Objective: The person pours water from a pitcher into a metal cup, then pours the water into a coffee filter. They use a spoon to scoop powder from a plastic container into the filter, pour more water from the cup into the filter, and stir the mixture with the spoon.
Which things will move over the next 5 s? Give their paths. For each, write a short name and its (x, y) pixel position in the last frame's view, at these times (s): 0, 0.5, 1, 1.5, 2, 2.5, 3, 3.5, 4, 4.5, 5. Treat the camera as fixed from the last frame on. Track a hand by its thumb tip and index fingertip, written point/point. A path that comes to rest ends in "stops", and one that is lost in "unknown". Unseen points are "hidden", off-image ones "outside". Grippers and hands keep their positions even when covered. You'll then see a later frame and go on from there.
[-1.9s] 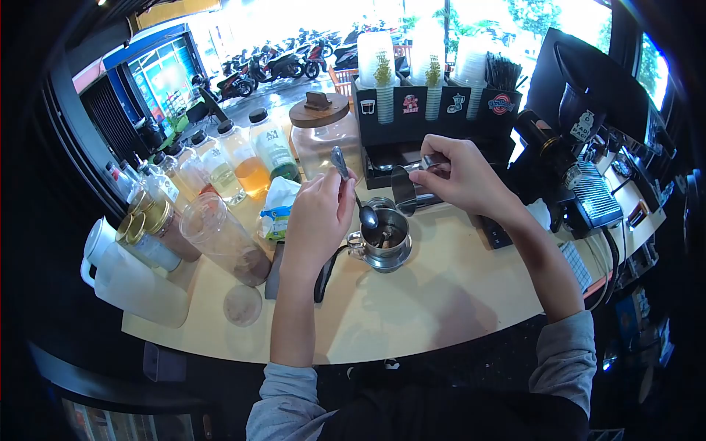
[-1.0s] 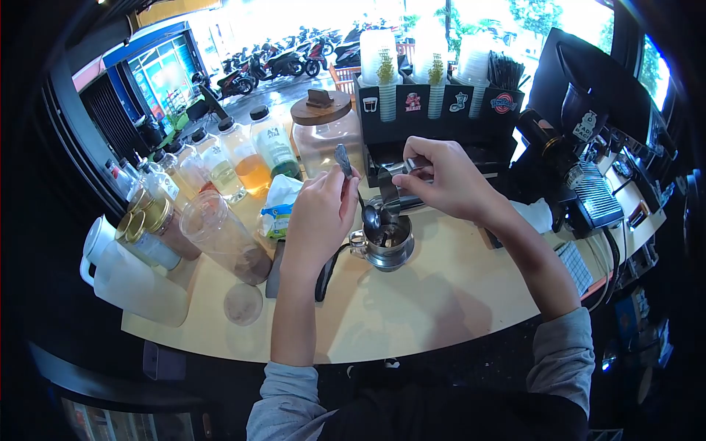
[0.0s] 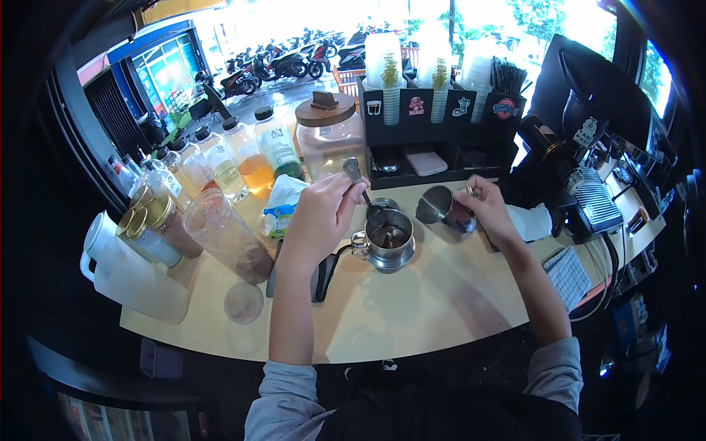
metal spoon: (363, 192) (382, 195) (416, 221) (404, 237) (409, 240) (412, 235) (423, 232) (429, 230) (427, 217) (419, 232) (419, 239)
small steel pitcher: (443, 207) (437, 230) stops
metal coffee filter: (389, 237) (389, 237) (389, 237) (391, 239) (390, 239) (392, 235) (391, 229) (390, 226) (389, 226) (386, 222) (385, 221)
left hand: (363, 184)/(358, 188) (381, 200)/(379, 197) (411, 235)/(410, 214) (393, 265)/(371, 222) (381, 254)/(360, 233) (361, 232)/(369, 236) (360, 234)/(367, 233) (361, 234)/(362, 234) stops
right hand: (453, 192)/(466, 198) (462, 222)/(467, 229) (432, 233)/(425, 220) (425, 252)/(419, 238) (429, 253)/(424, 241) (429, 256)/(426, 243) (448, 240)/(443, 233) (457, 217)/(443, 218) (454, 205)/(446, 205) (428, 237)/(434, 226) (426, 250)/(439, 238)

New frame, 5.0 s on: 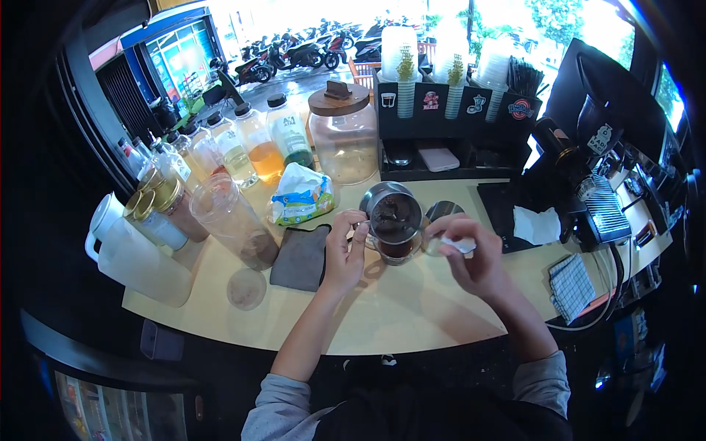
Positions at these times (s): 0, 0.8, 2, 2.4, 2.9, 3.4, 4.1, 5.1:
metal spoon: (427, 235) (421, 234) (421, 239) (415, 252) (415, 250) (424, 243) (432, 228) (383, 179)
metal coffee filter: (393, 214) (391, 212) (393, 215) (393, 216) (394, 214) (391, 210) (399, 228) (402, 227)
left hand: (364, 224)/(365, 223) (363, 223)/(363, 223) (365, 224)/(365, 223) (368, 225)/(368, 224) (366, 225)/(366, 223) (365, 222)/(365, 219) (372, 226)/(374, 225) (390, 178)/(381, 181)
right hand: (433, 247)/(447, 234) (436, 252)/(434, 238) (438, 269)/(437, 258) (432, 283)/(427, 274) (429, 280)/(426, 269) (444, 269)/(443, 259) (448, 250)/(445, 238) (466, 231)/(466, 238)

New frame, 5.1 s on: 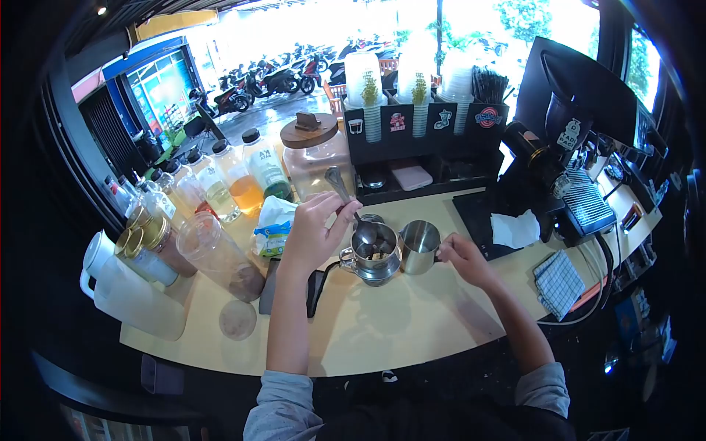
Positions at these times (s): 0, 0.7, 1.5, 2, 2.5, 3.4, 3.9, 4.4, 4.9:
small steel pitcher: (419, 247) (415, 206) (392, 210) (387, 208) (391, 205) (394, 206) (404, 217) (395, 224) (414, 214)
right hand: (442, 246)/(443, 252) (426, 190)/(440, 195) (386, 197)/(409, 188) (377, 199)/(400, 187) (385, 196)/(410, 183) (387, 195)/(400, 185) (403, 210)/(430, 198) (392, 221)/(416, 206) (419, 206)/(439, 206)

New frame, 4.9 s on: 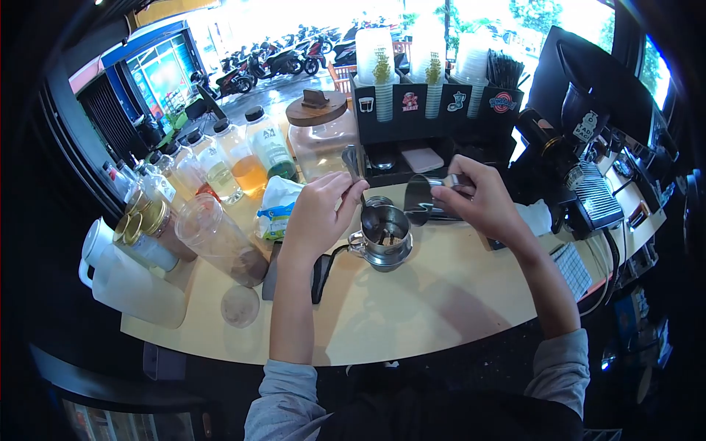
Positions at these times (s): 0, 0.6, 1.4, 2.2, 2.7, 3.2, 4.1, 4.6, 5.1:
metal spoon: (360, 192) (380, 198) (405, 233) (393, 235) (412, 223) (420, 224) (411, 233) (425, 225) (426, 227)
small steel pitcher: (430, 198) (436, 227) stops
metal coffee filter: (386, 236) (386, 236) (388, 236) (381, 226) (379, 211) (377, 215) (379, 216) (375, 218) (379, 222)
left hand: (364, 186)/(354, 191) (382, 203)/(376, 197) (366, 229)/(360, 228) (365, 238)/(367, 239) (358, 235)/(356, 234) (354, 234)/(352, 232) (357, 234)/(353, 233) (348, 229)/(350, 229) (350, 229)/(356, 228)
right hand: (436, 190)/(457, 190) (461, 216)/(465, 229) (414, 255)/(414, 243) (409, 253)/(407, 242) (433, 237)/(434, 229) (447, 219)/(434, 213) (423, 247)/(426, 237) (445, 235)/(444, 228) (444, 234)/(442, 227)

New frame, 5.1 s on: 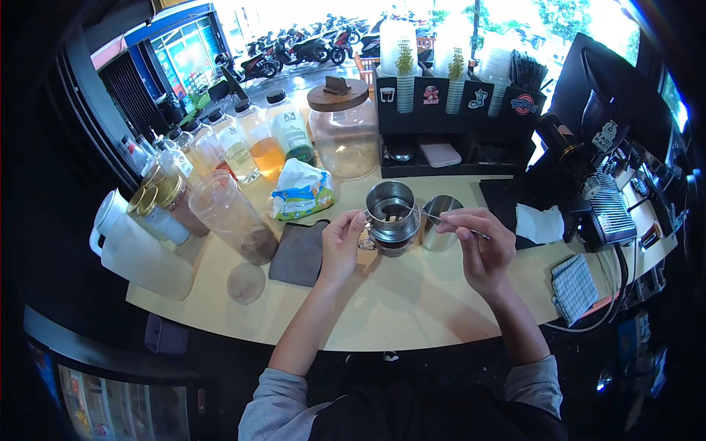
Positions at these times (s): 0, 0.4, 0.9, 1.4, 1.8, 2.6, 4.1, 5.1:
metal spoon: (435, 218) (438, 217) (444, 219) (486, 233) (450, 272) (422, 269) stops
clear plastic container of brown powder: (233, 217) (233, 217) (233, 217) (233, 217) (233, 217) (233, 217) (293, 227) (296, 230)
white plastic spoon: hidden hidden hidden hidden hidden hidden (269, 210) (276, 234)
left hand: (361, 215)/(368, 215) (365, 219)/(369, 217) (362, 217)/(369, 217) (356, 212)/(362, 212) (355, 213)/(359, 209) (285, 238)/(251, 227) (310, 238)/(263, 203) (312, 240)/(262, 206)
right hand: (452, 227)/(450, 219) (459, 229)/(456, 220) (467, 227)/(460, 218) (534, 242)/(521, 240) (467, 290)/(467, 285) (420, 286)/(417, 279) (291, 237)/(285, 224) (301, 234)/(297, 230)

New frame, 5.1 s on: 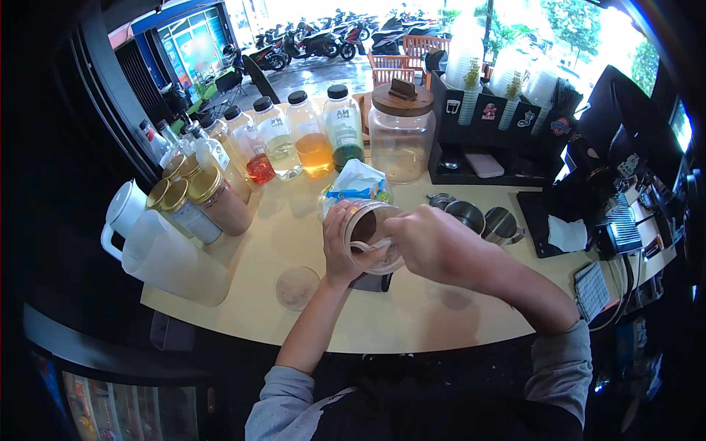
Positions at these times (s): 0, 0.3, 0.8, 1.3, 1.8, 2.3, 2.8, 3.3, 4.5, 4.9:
clear plastic container of brown powder: (373, 236) (368, 229) (368, 225) (359, 227) (354, 228) (350, 229) (356, 229) (370, 237) (376, 230) (364, 227)
white plastic spoon: (375, 244) (385, 230) (398, 217) (482, 196) (503, 208) (507, 210) (490, 211) (376, 234) (408, 217) (480, 206)
left hand: (389, 246)/(344, 210) (384, 239)/(337, 206) (384, 238)/(337, 205) (379, 236)/(332, 206) (383, 233)/(349, 200) (378, 235)/(339, 202) (378, 232)/(342, 202) (387, 246)/(344, 212) (387, 238)/(346, 207) (386, 238)/(341, 205)
right hand: (405, 245)/(398, 240) (427, 222)/(416, 221) (449, 210)/(436, 211) (523, 195)/(513, 194) (532, 206)/(526, 202) (537, 211)/(531, 205) (531, 232)/(526, 212) (404, 251)/(399, 242) (456, 215)/(444, 211) (523, 208)/(514, 203)

